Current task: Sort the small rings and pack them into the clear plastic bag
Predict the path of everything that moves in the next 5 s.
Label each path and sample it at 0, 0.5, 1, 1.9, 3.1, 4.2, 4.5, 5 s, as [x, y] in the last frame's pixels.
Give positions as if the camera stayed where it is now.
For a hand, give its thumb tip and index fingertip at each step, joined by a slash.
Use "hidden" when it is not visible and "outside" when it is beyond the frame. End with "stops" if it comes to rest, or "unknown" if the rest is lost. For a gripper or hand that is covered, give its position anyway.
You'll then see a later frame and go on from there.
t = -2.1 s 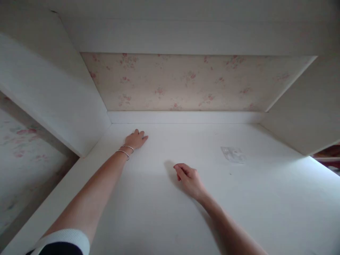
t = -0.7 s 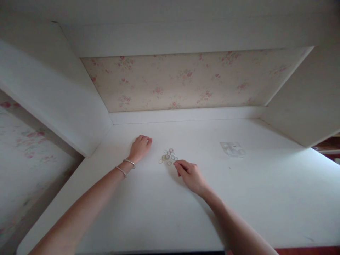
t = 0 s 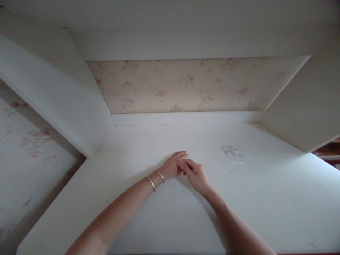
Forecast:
left hand: [185, 168]/[190, 161] [174, 151]/[177, 148] [172, 166]/[174, 160] [167, 164]/[172, 164] [169, 166]/[172, 167] [166, 177]/[167, 180] [163, 171]/[165, 175] [163, 171]/[165, 172]
right hand: [182, 162]/[179, 168] [189, 157]/[186, 158] [175, 165]/[170, 160] [184, 168]/[179, 169] [181, 167]/[177, 164] [180, 166]/[179, 170] [177, 169]/[175, 173] [170, 179]/[167, 182]

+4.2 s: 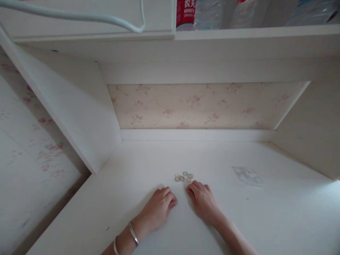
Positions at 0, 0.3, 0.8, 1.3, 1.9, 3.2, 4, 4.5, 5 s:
left hand: [174, 201]/[176, 205] [171, 194]/[173, 199] [171, 193]/[173, 196] [174, 184]/[175, 187] [187, 175]/[187, 178] [176, 202]/[178, 205] [175, 205]/[177, 208] [176, 205]/[176, 207] [173, 201]/[175, 204]
right hand: [189, 189]/[187, 193] [186, 193]/[183, 197] [179, 204]/[176, 208] [187, 191]/[184, 196] [200, 176]/[196, 178] [192, 180]/[190, 181] [193, 181]/[191, 181] [183, 181]/[180, 178] [187, 181]/[183, 179]

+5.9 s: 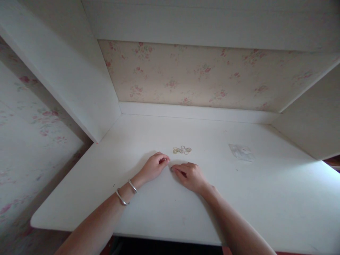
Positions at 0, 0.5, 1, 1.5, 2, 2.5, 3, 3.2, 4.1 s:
left hand: [168, 160]/[170, 161] [188, 147]/[188, 149] [190, 149]/[190, 151] [189, 144]/[189, 144] [171, 165]/[172, 167] [172, 166]/[173, 167] [172, 167]/[173, 164] [171, 166]/[173, 164] [174, 174]/[175, 171]
right hand: [177, 170]/[172, 170] [180, 166]/[178, 172] [179, 168]/[180, 175] [179, 166]/[179, 174] [189, 156]/[184, 156] [187, 157]/[183, 157] [188, 158]/[186, 155] [188, 158]/[185, 156] [182, 171]/[179, 173]

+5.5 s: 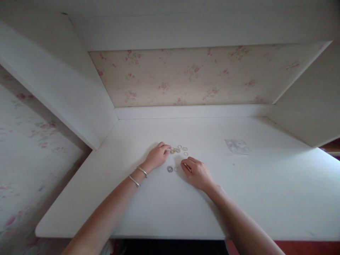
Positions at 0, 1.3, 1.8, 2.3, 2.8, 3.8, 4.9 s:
left hand: [168, 151]/[171, 149] [177, 168]/[176, 171] [162, 156]/[164, 157] [162, 157]/[163, 158] [166, 158]/[167, 159] [164, 155]/[165, 155] [173, 152]/[175, 153]
right hand: [183, 164]/[181, 167] [191, 157]/[187, 158] [183, 166]/[180, 165] [183, 165]/[180, 167] [185, 166]/[183, 168] [186, 167]/[183, 169] [189, 160]/[186, 162]

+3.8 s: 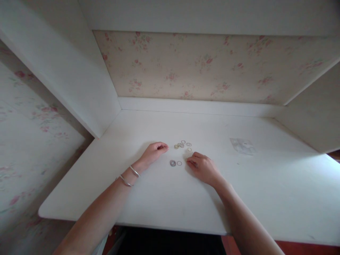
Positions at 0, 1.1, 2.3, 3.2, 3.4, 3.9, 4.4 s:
left hand: [169, 148]/[169, 148] [178, 146]/[179, 147] [181, 161]/[181, 164] [170, 146]/[171, 146] stops
right hand: [190, 162]/[187, 164] [193, 156]/[190, 157] [193, 156]/[189, 157] [195, 148]/[190, 146] [194, 149]/[192, 149] [187, 157]/[184, 158] [181, 165]/[178, 166]

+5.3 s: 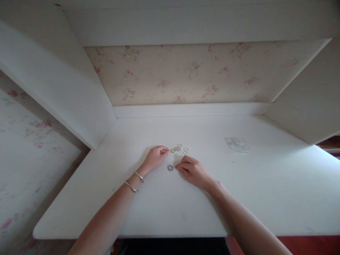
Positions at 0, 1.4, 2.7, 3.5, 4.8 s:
left hand: [168, 151]/[170, 152] [179, 167]/[180, 168] [164, 150]/[166, 150] stops
right hand: [180, 167]/[177, 170] [187, 156]/[184, 157] [180, 155]/[179, 156] [179, 167]/[177, 167] [178, 170]/[176, 171]

